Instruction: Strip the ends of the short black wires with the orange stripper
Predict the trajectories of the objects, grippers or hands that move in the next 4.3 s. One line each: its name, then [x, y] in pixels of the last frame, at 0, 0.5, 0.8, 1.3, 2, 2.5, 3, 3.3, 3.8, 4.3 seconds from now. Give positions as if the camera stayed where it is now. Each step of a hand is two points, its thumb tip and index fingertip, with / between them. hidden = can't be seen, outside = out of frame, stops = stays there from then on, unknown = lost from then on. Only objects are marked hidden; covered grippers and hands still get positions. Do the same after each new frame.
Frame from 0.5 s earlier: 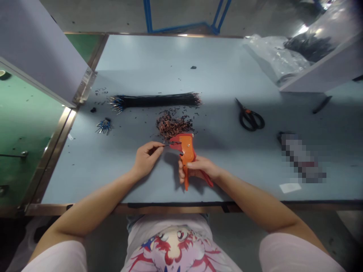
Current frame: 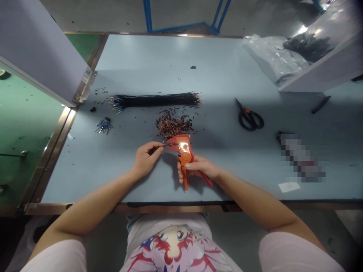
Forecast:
orange wire stripper: [186, 154] [186, 155] [186, 155] [186, 155] [192, 146] [187, 152] [184, 153] stops
right hand: [185, 166]/[179, 168] [184, 166]/[178, 168] [183, 167]/[179, 169] [182, 167]/[185, 171] [191, 153]/[185, 155] [186, 166]/[180, 165] [184, 167]/[178, 168] [183, 167]/[179, 169] [182, 168]/[181, 171] [181, 169]/[186, 174]

